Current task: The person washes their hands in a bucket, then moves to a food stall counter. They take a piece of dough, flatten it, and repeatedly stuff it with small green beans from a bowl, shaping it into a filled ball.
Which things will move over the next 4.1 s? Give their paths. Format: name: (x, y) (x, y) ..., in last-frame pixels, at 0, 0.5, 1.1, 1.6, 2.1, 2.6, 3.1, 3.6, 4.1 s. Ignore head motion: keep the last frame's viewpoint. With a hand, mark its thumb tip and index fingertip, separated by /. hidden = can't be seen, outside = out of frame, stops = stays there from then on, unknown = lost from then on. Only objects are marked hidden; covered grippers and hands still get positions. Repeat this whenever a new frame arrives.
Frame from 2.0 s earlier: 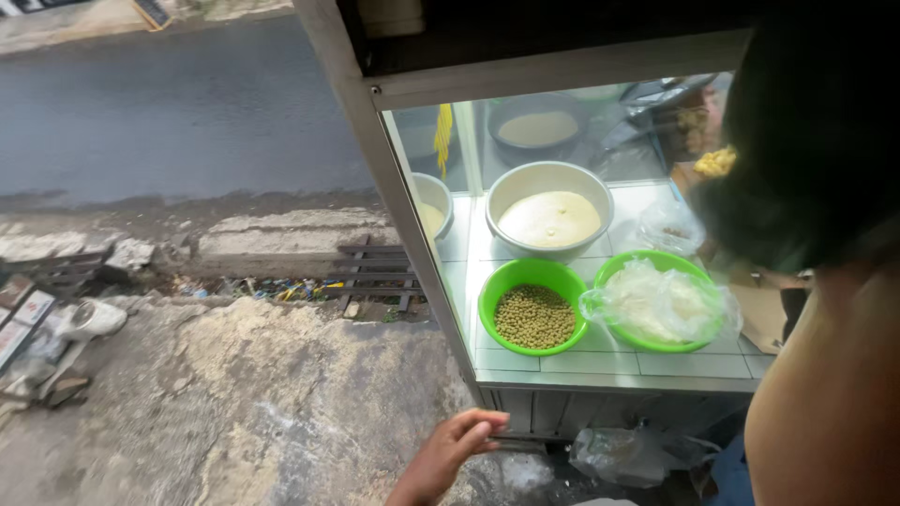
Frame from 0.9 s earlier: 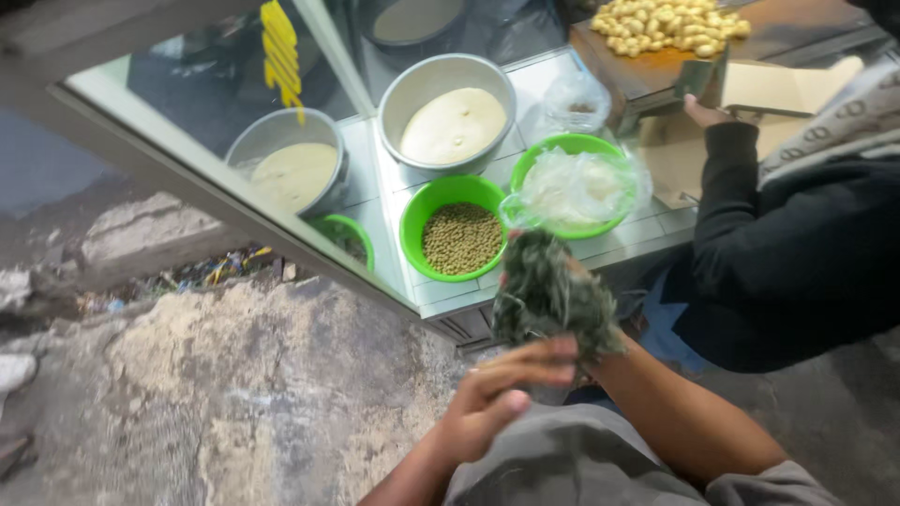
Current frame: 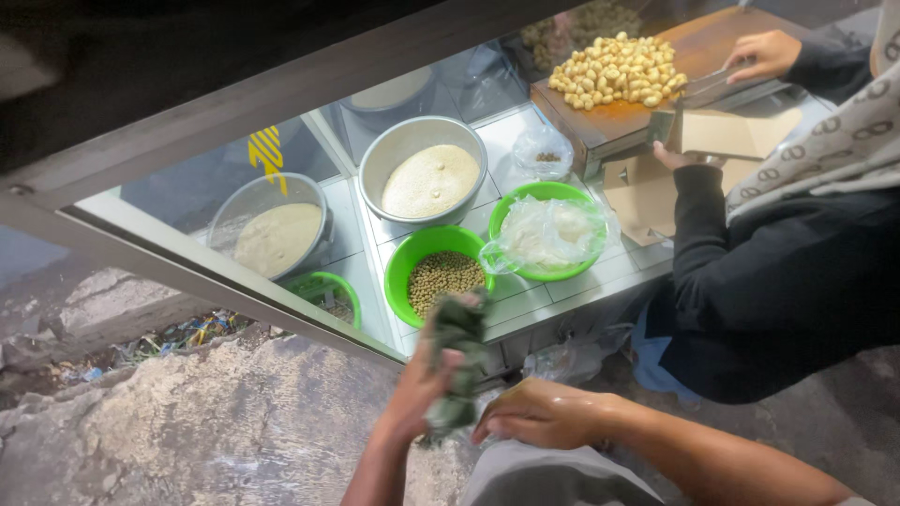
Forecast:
dark green cloth: (456, 363) (552, 361) (479, 304) (469, 346) (721, 333) hidden hidden hidden hidden
clear plastic bag of dough: (548, 235) (548, 235) (548, 235) (548, 235) (548, 235) (548, 235) (548, 235) (553, 217) (551, 210)
left hand: (460, 349)/(453, 305) (637, 419)/(618, 391) (422, 295)/(466, 254) (494, 346)/(598, 346) (432, 370)/(449, 348) (456, 397)/(468, 387) (516, 310)/(512, 309) (531, 239)/(523, 234) (534, 229)/(523, 215)
right hand: (479, 414)/(454, 404) (430, 262)/(423, 285) (500, 364)/(503, 309) (540, 319)/(514, 299) (652, 240)/(649, 222) (662, 159)/(675, 135) (550, 269)/(551, 261) (583, 221)/(589, 207) (543, 214)/(533, 196)

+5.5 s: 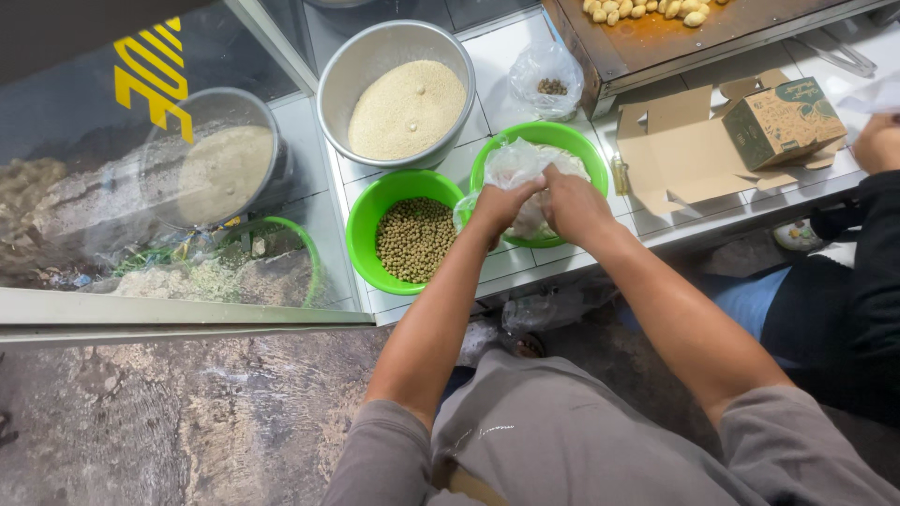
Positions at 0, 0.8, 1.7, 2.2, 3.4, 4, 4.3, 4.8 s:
clear plastic bag of dough: (529, 180) (538, 180) (525, 184) (523, 187) (536, 176) (543, 171) (555, 176) (557, 164)
lump of white dough: hidden hidden hidden (550, 175) (563, 183) (642, 177) (638, 195) (637, 177)
left hand: (531, 185)/(529, 179) (522, 178)/(513, 167) (517, 160)/(505, 158) (524, 163)/(530, 161) (531, 172)/(546, 175) (521, 174)/(545, 170) (536, 162)/(556, 165) (548, 180)/(533, 137)
right hand: (540, 209)/(552, 179) (520, 207)/(534, 189) (535, 185)/(534, 164) (539, 198)/(548, 151) (565, 176)/(557, 165) (671, 139)/(639, 143) (658, 156)/(629, 164) (691, 153)/(644, 144)

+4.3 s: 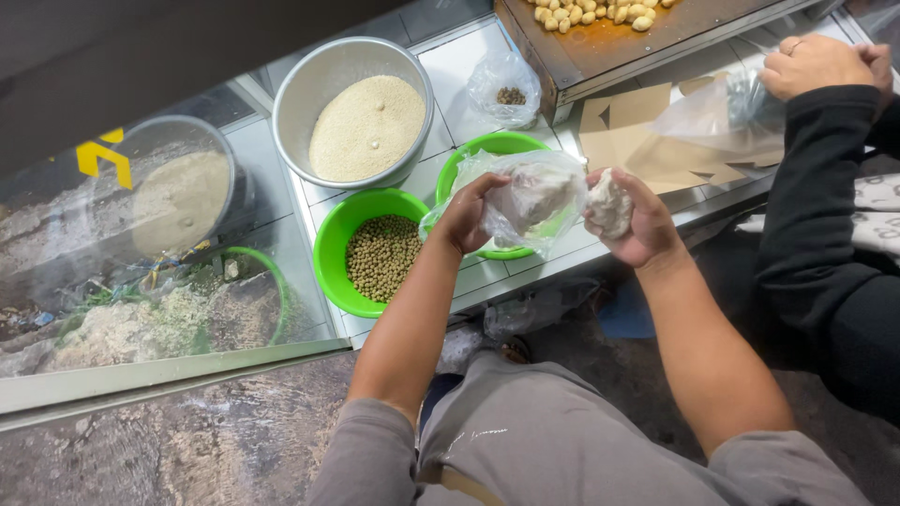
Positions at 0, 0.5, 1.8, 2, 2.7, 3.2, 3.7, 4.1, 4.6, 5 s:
clear plastic bag of dough: (523, 197) (521, 193) (494, 212) (494, 212) (519, 178) (512, 195) stops
lump of white dough: (607, 205) (604, 189) (417, 331) (395, 333) (413, 354) (384, 395) (368, 346) (394, 362) (399, 370) (392, 375)
green bowl of beans: (375, 252) (375, 252) (375, 252) (375, 252) (375, 252) (371, 262) (323, 299) stops
left hand: (505, 176)/(525, 176) (517, 197)/(499, 154) (393, 280)/(429, 263) (370, 293)/(391, 253) (408, 331)/(425, 315) (363, 352)/(397, 370) (349, 328)/(357, 307) (383, 330)/(414, 323) (392, 336)/(400, 331) (384, 338)/(394, 330)
right hand: (623, 165)/(597, 175) (655, 163)/(608, 156) (415, 311)/(385, 274) (408, 322)/(407, 246) (483, 221)/(496, 196) (414, 318)/(406, 313) (388, 345)/(374, 330) (405, 337)/(399, 323) (411, 334)/(402, 327) (399, 332)/(384, 312)

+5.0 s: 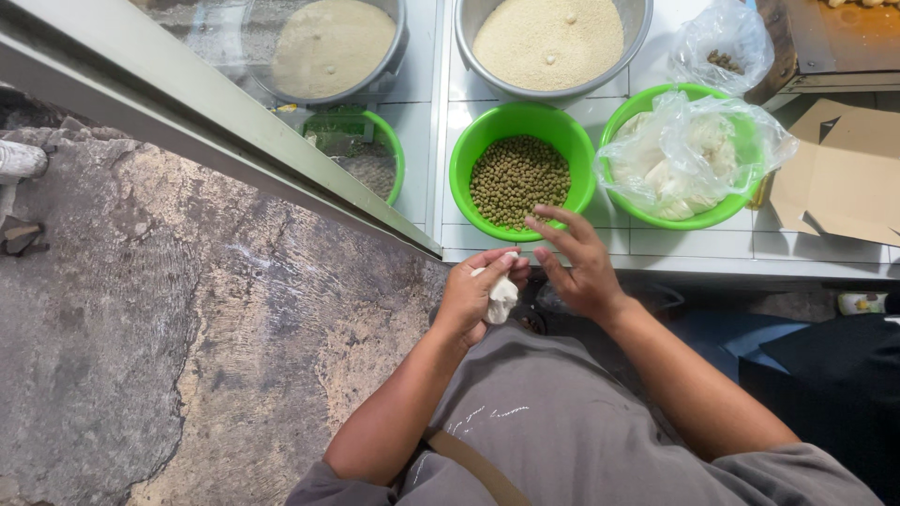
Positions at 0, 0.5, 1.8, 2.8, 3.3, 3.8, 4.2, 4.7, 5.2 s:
lump of white dough: (499, 297) (486, 295) (479, 241) (508, 299) (499, 303) (467, 294) (470, 315) (490, 339) (496, 342)
left hand: (506, 257)/(514, 253) (499, 266)/(505, 260) (490, 241)/(484, 216) (534, 249)/(532, 260) (512, 259)/(523, 247) (482, 259)/(492, 249) (485, 276)/(495, 264) (501, 289)/(509, 288) (505, 294)/(525, 280)
right hand: (536, 255)/(528, 230) (529, 202)/(526, 169) (508, 262)/(505, 245) (561, 258)/(549, 250) (551, 209)/(548, 199) (517, 211)/(525, 206) (494, 292)/(486, 273) (508, 316)/(516, 290) (516, 311)/(521, 289)

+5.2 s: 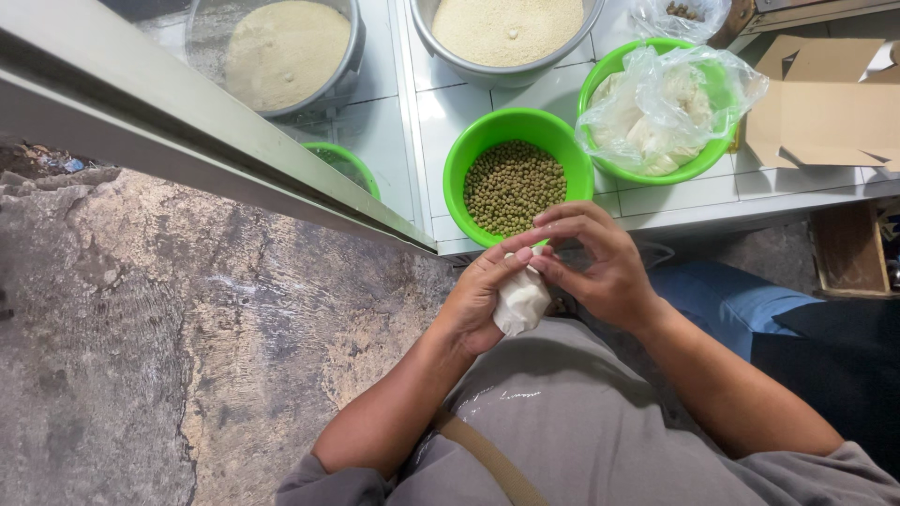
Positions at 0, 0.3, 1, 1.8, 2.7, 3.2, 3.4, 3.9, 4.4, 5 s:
lump of white dough: (520, 299) (513, 297) (506, 233) (501, 279) (495, 286) (487, 287) (484, 282) (498, 287) (512, 296) (511, 295)
left hand: (522, 250)/(538, 235) (519, 247)/(536, 236) (479, 212)/(497, 199) (511, 238)/(520, 243) (501, 242)/(514, 234) (502, 255)/(510, 241) (493, 247)/(503, 234) (504, 247)/(515, 235) (509, 252)/(527, 240) (507, 247)/(539, 244)
right hand: (538, 262)/(540, 239) (539, 259)/(528, 242) (525, 243)/(519, 223) (541, 247)/(534, 234) (525, 253)/(517, 240) (541, 183)/(539, 178) (528, 189)/(528, 181) (514, 244)/(513, 231) (527, 258)/(526, 239) (543, 212)/(543, 193)

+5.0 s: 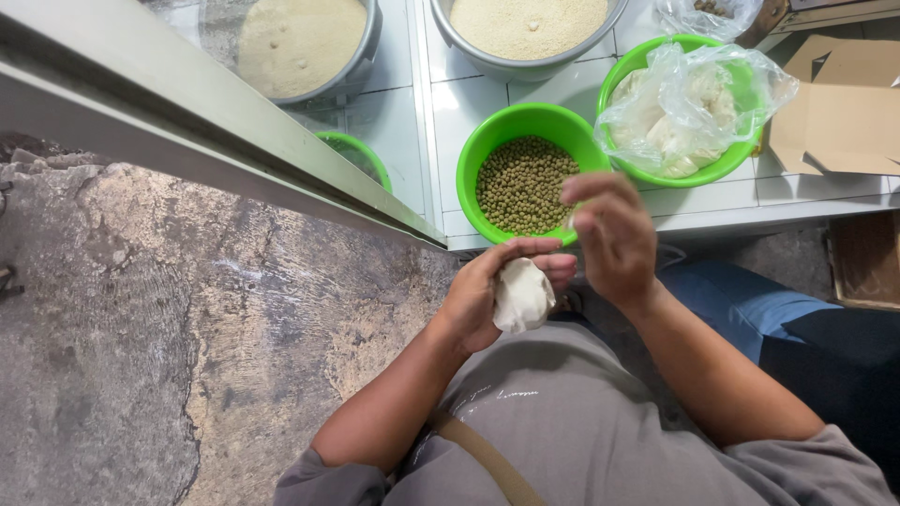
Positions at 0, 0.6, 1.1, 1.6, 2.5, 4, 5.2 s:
lump of white dough: (522, 295) (522, 233) (550, 260) (549, 273) (500, 288) (540, 296) (507, 248)
left hand: (520, 246)/(553, 244) (506, 214)/(518, 199) (556, 216)/(567, 206) (552, 222)/(571, 211) (511, 247)/(517, 232) (547, 242)/(568, 229) (489, 196)/(537, 203)
right hand: (559, 213)/(560, 193) (549, 237)/(543, 217) (585, 219)/(585, 202) (594, 222)/(589, 204) (552, 166)/(554, 167) (565, 257)/(567, 242) (554, 227)/(546, 204)

